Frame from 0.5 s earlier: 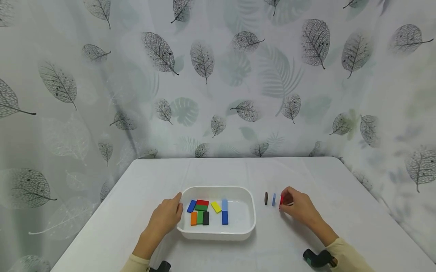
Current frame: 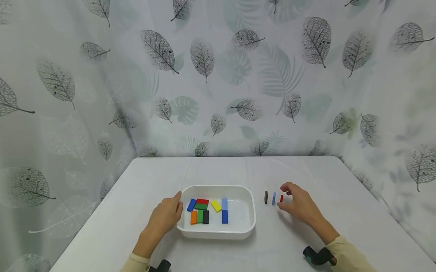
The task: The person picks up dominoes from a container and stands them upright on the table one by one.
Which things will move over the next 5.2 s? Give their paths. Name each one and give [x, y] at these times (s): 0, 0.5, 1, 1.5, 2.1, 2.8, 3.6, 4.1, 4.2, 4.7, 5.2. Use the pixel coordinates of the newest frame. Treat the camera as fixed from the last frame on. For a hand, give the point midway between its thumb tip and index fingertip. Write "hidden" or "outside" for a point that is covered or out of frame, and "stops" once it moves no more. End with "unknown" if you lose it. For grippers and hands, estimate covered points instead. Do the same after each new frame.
dark blue domino: [225, 217] [225, 217] [225, 217] [225, 217] [225, 217] [225, 217] [224, 214] [224, 211] [224, 211] [223, 211] [224, 207]
right hand: [281, 198] [276, 191] [269, 186] [256, 187] [240, 192] [226, 201] [222, 213] [225, 215] [225, 215] [223, 215] [222, 210]

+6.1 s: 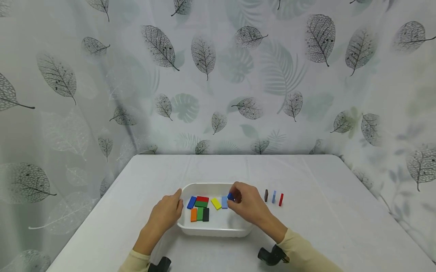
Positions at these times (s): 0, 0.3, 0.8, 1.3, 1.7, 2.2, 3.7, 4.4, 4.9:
dark blue domino: [230, 197] [236, 194] [246, 191] [256, 191] [260, 192] [264, 199] [266, 207] stops
right hand: [230, 200] [236, 198] [247, 195] [255, 194] [260, 195] [265, 202] [267, 209] [268, 210] [271, 206]

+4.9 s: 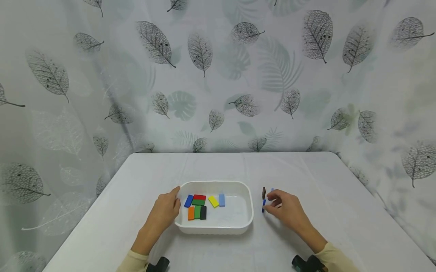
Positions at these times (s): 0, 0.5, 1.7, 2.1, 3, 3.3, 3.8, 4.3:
right hand: [268, 204] [261, 191] [222, 191] [220, 193] [220, 202] [221, 203] [219, 206] [218, 202]

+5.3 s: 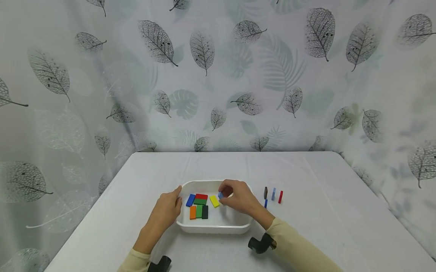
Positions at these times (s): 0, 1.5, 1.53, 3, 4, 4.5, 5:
light blue domino: [221, 196] [240, 193] [242, 193] [268, 195] [272, 202] stops
right hand: [221, 197] [241, 192] [242, 191] [269, 195] [275, 201] [274, 204] [275, 205]

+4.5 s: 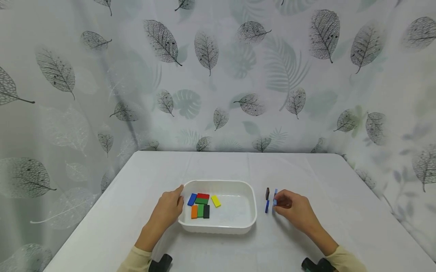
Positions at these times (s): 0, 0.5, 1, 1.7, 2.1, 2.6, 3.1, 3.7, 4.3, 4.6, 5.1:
right hand: [276, 205] [277, 206] [277, 207] [278, 204] [276, 199] [253, 194] [236, 193] [228, 193] [222, 194] [219, 195] [216, 198]

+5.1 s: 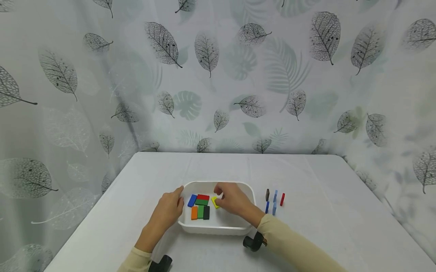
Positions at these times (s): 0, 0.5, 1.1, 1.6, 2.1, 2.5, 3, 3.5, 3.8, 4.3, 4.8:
yellow domino: [215, 202] [216, 201] [216, 202] [216, 202] [216, 202] [217, 201] [219, 199] [221, 196] [223, 195] [226, 195] [232, 193]
right hand: [216, 199] [215, 203] [215, 204] [218, 205] [216, 204] [217, 203] [219, 201] [221, 198] [223, 197] [227, 197] [233, 195]

